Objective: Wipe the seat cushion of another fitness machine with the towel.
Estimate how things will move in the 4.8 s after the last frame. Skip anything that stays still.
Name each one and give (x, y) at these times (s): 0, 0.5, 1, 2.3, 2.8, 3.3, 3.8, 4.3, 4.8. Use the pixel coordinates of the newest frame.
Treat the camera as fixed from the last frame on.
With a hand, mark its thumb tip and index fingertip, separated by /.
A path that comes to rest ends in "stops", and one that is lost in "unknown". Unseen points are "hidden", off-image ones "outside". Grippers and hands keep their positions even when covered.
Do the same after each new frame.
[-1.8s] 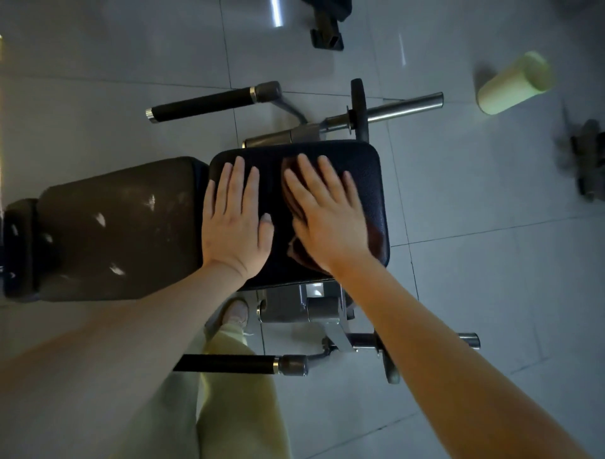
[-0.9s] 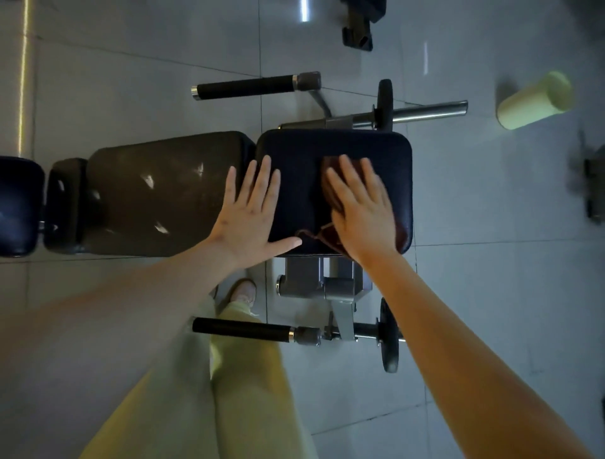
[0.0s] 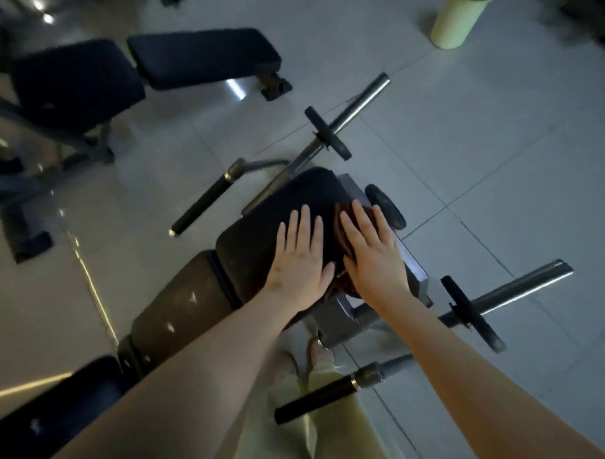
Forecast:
dark brown towel: (357, 246) (358, 228) (373, 248) (373, 266) (306, 314) (349, 279) (360, 272) (346, 226) (297, 271)
left hand: (333, 256)/(317, 211) (344, 238)/(320, 197) (341, 239)/(319, 197) (335, 277)/(358, 245) (334, 268)/(357, 240) (335, 270)/(356, 240) (331, 270)/(354, 240) (303, 239)/(285, 204) (256, 309)/(237, 284)
right hand: (345, 252)/(346, 213) (337, 199)/(335, 171) (362, 230)/(358, 199) (376, 256)/(402, 244) (306, 306)/(345, 302) (352, 272)/(386, 265) (364, 263)/(399, 258) (304, 210)/(308, 172) (259, 291)/(240, 260)

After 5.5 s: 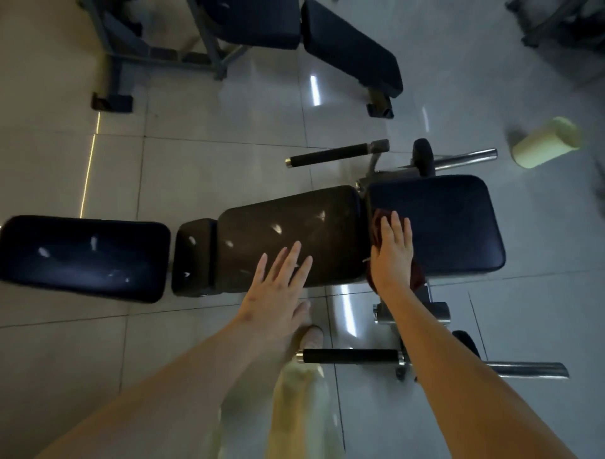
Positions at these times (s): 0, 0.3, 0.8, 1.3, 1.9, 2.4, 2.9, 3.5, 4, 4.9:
dark brown towel: (392, 254) (360, 240) (335, 256) (336, 242) (335, 259) (339, 216) (329, 255) (329, 266) (323, 251) (337, 255)
left hand: (310, 296)/(310, 252) (264, 302)/(263, 254) (302, 292)/(301, 239) (306, 291)/(309, 232) (310, 288)/(312, 233) (306, 291)/(295, 239) (305, 290)/(294, 237) (303, 290)/(292, 237) (304, 294)/(291, 236) (291, 290)/(281, 246)
right hand: (375, 244)/(385, 215) (363, 228)/(378, 200) (316, 255)/(316, 219) (315, 224)/(319, 196) (314, 239)/(314, 212) (311, 196)/(318, 175) (306, 237)/(308, 210) (314, 250)/(314, 223) (303, 233)/(309, 208) (320, 238)/(315, 214)

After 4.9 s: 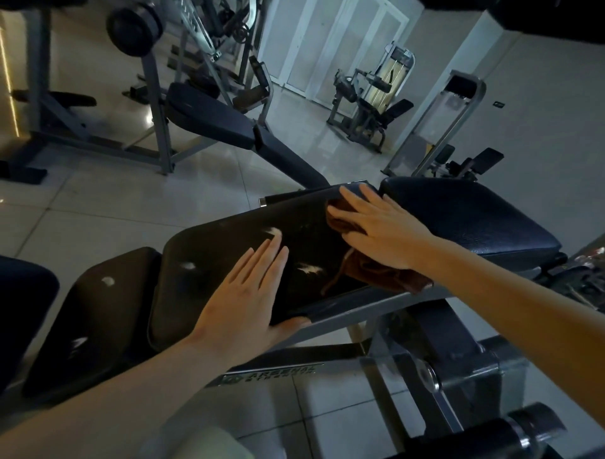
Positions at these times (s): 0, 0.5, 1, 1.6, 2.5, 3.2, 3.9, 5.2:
dark brown towel: (369, 254) (331, 265) (315, 234) (362, 230) (362, 232) (336, 284) (327, 287) (275, 234)
left hand: (311, 314)/(283, 250) (311, 310)/(267, 245) (311, 308)/(262, 246) (310, 310)/(259, 249) (312, 312)/(259, 243) (311, 312)/(258, 251) (309, 310)/(257, 252) (310, 309)/(260, 242)
right hand: (343, 228)/(329, 201) (298, 239)/(290, 210) (294, 208)/(306, 183) (342, 196)/(349, 177) (333, 205)/(336, 186) (291, 271)/(272, 242) (289, 280)/(275, 238) (239, 221)/(239, 204)

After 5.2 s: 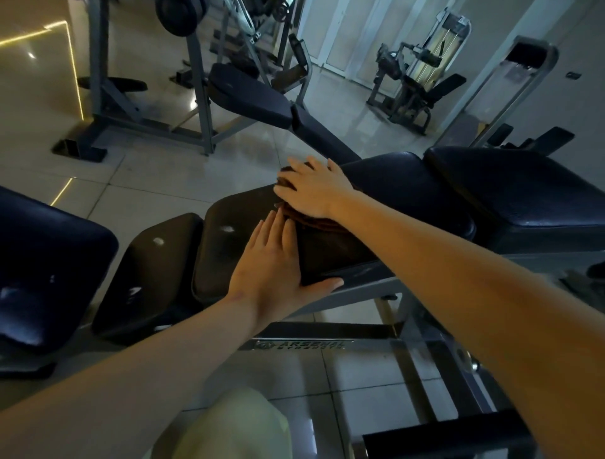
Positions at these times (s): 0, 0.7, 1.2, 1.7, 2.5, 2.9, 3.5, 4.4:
dark brown towel: (310, 203) (317, 209) (382, 186) (315, 189) (263, 149) (253, 164) (256, 184) (246, 172)
left hand: (343, 273)/(296, 208) (342, 272)/(297, 209) (341, 275)/(290, 217) (339, 264)/(297, 206) (261, 73)/(269, 90) (291, 96)/(280, 116) (262, 164)/(269, 150) (204, 98)/(216, 120)
right hand: (275, 189)/(276, 173) (289, 191)/(301, 167) (359, 167)/(384, 148) (312, 154)/(304, 150) (293, 123)/(276, 131) (294, 137)/(266, 127) (287, 150)/(275, 135) (291, 148)/(285, 111)

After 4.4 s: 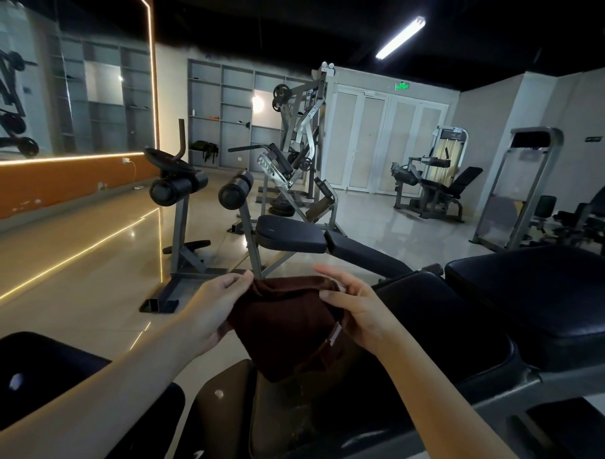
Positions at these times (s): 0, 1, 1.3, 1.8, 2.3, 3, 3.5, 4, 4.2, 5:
dark brown towel: (286, 324) (290, 286) (325, 267) (291, 328) (296, 298) (287, 295) (289, 298) (380, 299) (420, 332) (423, 324)
left hand: (251, 275)/(261, 286) (294, 214)/(301, 185) (316, 200)/(321, 190) (269, 303)/(264, 307) (260, 268)/(263, 249) (243, 244)/(247, 255) (265, 303)/(276, 278) (351, 309)/(362, 308) (420, 352)/(415, 361) (434, 403)/(389, 315)
right hand: (319, 299)/(310, 269) (311, 283)/(284, 288) (339, 264)/(284, 286) (322, 283)/(311, 293) (341, 268)/(332, 264) (317, 287)/(312, 246) (320, 290)/(309, 271) (387, 256)/(397, 241) (399, 293)/(403, 286) (391, 323)/(396, 286)

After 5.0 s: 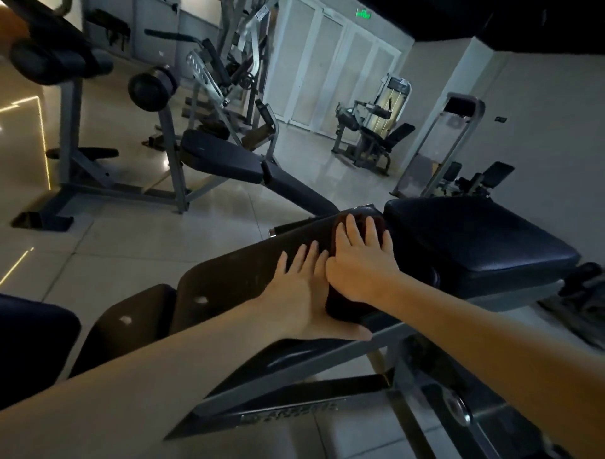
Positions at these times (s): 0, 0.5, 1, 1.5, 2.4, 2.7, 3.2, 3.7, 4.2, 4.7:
dark brown towel: (359, 256) (349, 249) (351, 238) (373, 297) (356, 270) (300, 260) (324, 275) (253, 271) (281, 320) (189, 322)
left hand: (359, 325)/(328, 245) (364, 324)/(319, 242) (367, 319)/(314, 235) (344, 304)/(304, 261) (258, 315)/(248, 272) (252, 314)/(240, 275) (258, 316)/(234, 280) (236, 320)/(215, 273) (203, 402)/(171, 311) (201, 392)/(170, 315)
right hand: (330, 253)/(339, 218) (331, 235)/(329, 208) (326, 222)/(328, 200) (340, 274)/(322, 241) (330, 251)/(320, 220) (287, 245)/(305, 214) (296, 258)/(283, 232) (226, 273)/(232, 238) (232, 315)/(215, 284) (158, 325)/(158, 289)

